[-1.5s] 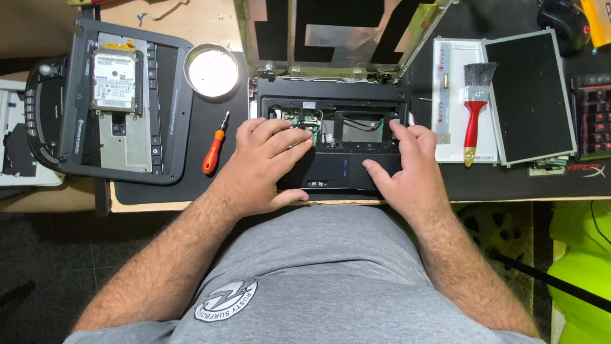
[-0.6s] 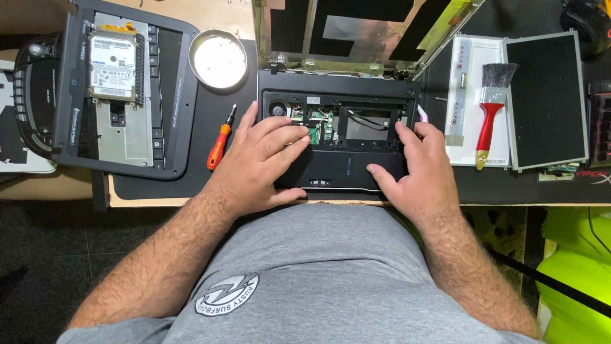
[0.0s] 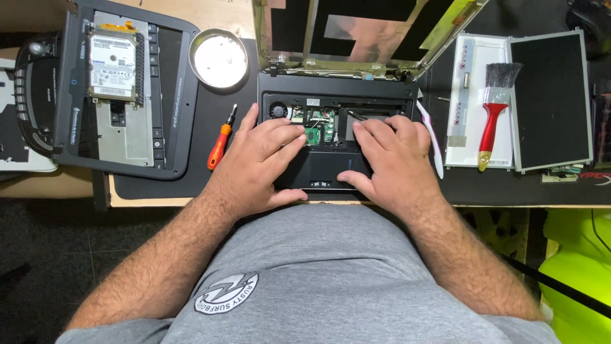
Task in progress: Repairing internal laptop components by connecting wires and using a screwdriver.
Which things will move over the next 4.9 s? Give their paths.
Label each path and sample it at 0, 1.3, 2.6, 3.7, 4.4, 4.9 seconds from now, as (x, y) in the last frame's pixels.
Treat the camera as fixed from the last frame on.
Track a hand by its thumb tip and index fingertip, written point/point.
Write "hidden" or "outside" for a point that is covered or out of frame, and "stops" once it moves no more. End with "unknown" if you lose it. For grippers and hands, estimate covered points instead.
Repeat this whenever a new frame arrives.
open black laptop with exposed internals: (336, 126) (334, 127) (334, 129) (332, 138) stops
left hand: (311, 197)/(307, 137) (297, 158)/(274, 101) (298, 197)/(280, 147) (304, 205)/(281, 155) (306, 207)/(283, 154) (273, 114)/(264, 85)
right hand: (342, 174)/(354, 127) (356, 201)/(369, 141) (365, 198)/(361, 141) (353, 210)/(349, 152) (359, 191)/(365, 140) (390, 123)/(389, 97)

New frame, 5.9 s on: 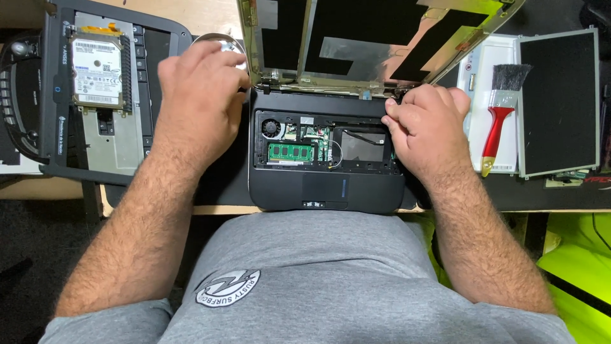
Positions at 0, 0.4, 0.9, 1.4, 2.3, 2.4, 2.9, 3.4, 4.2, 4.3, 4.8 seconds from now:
left hand: (239, 96)/(245, 88) (254, 103)/(253, 90) (278, 113)/(278, 101) (280, 107)/(278, 102) (263, 102)/(261, 103) (262, 105)/(261, 104) (294, 141)/(263, 103) (321, 168)/(261, 98) (256, 195)/(255, 176) (257, 194)/(252, 171) (278, 207)/(255, 162)
right hand: (387, 115)/(389, 118) (389, 116)/(387, 113) (389, 116)/(389, 119) (386, 108)/(395, 119) (403, 111)/(407, 118) (404, 109)/(407, 117) (379, 144)/(405, 118) (338, 164)/(408, 113) (381, 207)/(403, 171) (382, 209)/(403, 172) (385, 211)/(402, 191)

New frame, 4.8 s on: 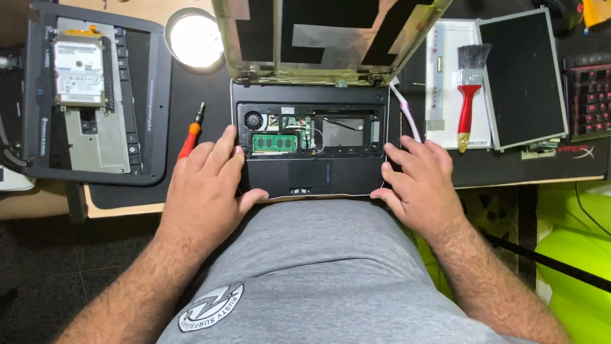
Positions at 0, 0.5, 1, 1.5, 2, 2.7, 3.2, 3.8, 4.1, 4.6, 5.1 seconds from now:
open black laptop with exposed internals: (311, 131) (312, 132) (310, 132) (310, 134) (312, 131) (313, 117) stops
red and orange screwdriver: (192, 138) (192, 138) (192, 138) (192, 138) (192, 138) (192, 138) (195, 127) (193, 130) (229, 149) (293, 164) (327, 172)
pink and white toothbrush: (409, 117) (409, 117) (409, 117) (409, 117) (409, 117) (407, 113) (413, 113) (498, 82) (489, 82) (484, 95) (484, 95)
left hand: (266, 196)/(239, 152) (272, 204)/(239, 157) (275, 199)/(267, 194) (285, 202)/(284, 198) (283, 203)/(288, 195) (281, 185)/(279, 177) (193, 138)/(188, 119) (198, 137)/(192, 111) (232, 156)/(234, 112) (292, 160)/(298, 116) (319, 168)/(324, 126)
right hand: (371, 194)/(386, 173) (369, 195)/(379, 191) (354, 197)/(355, 198) (342, 199)/(338, 197) (340, 198)/(327, 194) (405, 139)/(410, 124) (407, 138)/(413, 122) (495, 114)/(495, 96) (487, 108)/(490, 92) (388, 162)/(387, 154) (331, 192)/(322, 192)

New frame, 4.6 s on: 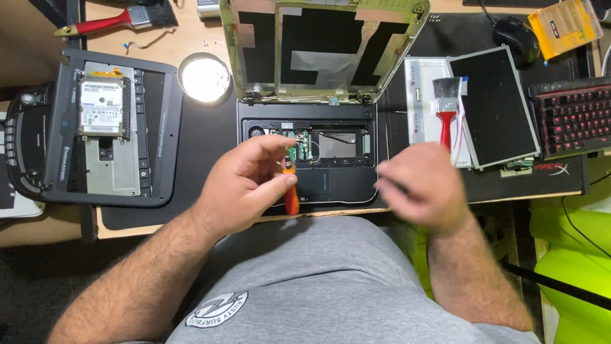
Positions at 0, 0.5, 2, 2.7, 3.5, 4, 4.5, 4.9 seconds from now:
red and orange screwdriver: (290, 184) (319, 189) (331, 142) (331, 139) (329, 142) stops
left hand: (290, 179)/(294, 141) (314, 185)/(317, 149) (292, 152)/(290, 143) (288, 141)/(288, 147) (286, 149)/(297, 150) (281, 150)/(299, 146) stops
right hand: (376, 180)/(374, 173) (325, 208)/(316, 206) (315, 145)/(316, 146) (314, 142)/(315, 144) (313, 144)/(315, 144) stops

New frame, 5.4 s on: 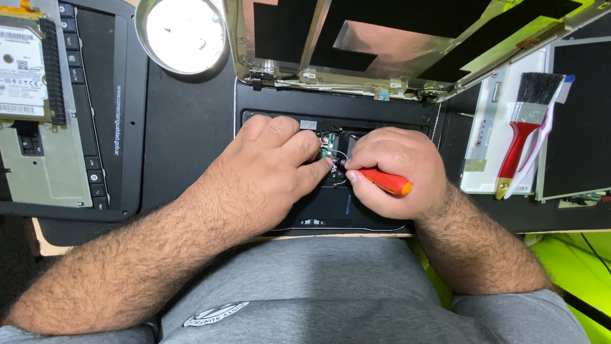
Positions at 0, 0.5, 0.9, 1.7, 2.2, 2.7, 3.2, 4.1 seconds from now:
red and orange screwdriver: (374, 178) (374, 177) (373, 182) (373, 182) (376, 181) (380, 181) (380, 182) (384, 187)
left hand: (300, 165)/(324, 157) (300, 165)/(320, 162) (303, 165)/(319, 162) (304, 160)/(319, 164) (308, 161)/(318, 163) (312, 164)/(322, 158) (325, 162)/(318, 161) (321, 170)/(324, 164)
right hand: (348, 170)/(348, 170) (346, 168)/(347, 169) (345, 172)/(345, 172) (347, 171)/(347, 169) (349, 169)/(348, 167) (354, 169)/(354, 169) (354, 169)/(354, 169) (356, 184)/(354, 179)

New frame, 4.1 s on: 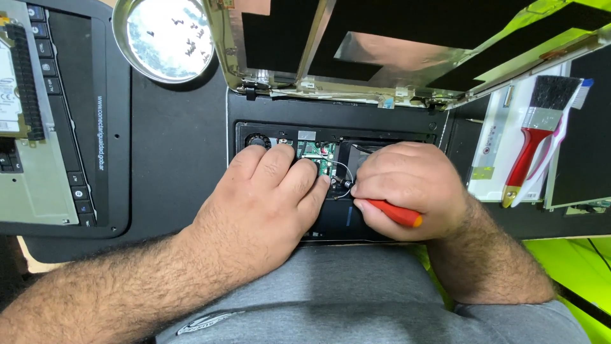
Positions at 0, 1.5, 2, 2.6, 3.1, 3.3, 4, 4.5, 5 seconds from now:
red and orange screwdriver: (384, 206) (382, 207) (383, 216) (383, 213) (376, 201) (375, 200) (382, 200) (383, 200) (371, 191)
left hand: (317, 187)/(320, 180) (317, 186)/(324, 174) (306, 181)/(327, 178) (313, 184)/(328, 176) (309, 192)/(330, 173) (311, 192)/(330, 174) (315, 190)/(330, 170) (318, 193)/(336, 166) (305, 183)/(319, 184)
right hand: (354, 202)/(353, 196) (355, 200)/(350, 194) (359, 211)/(353, 206) (368, 206)/(355, 201) (373, 203)/(356, 199) (374, 203)/(357, 200) (377, 203)/(363, 197) (368, 200)/(367, 194) (378, 195)/(372, 197)

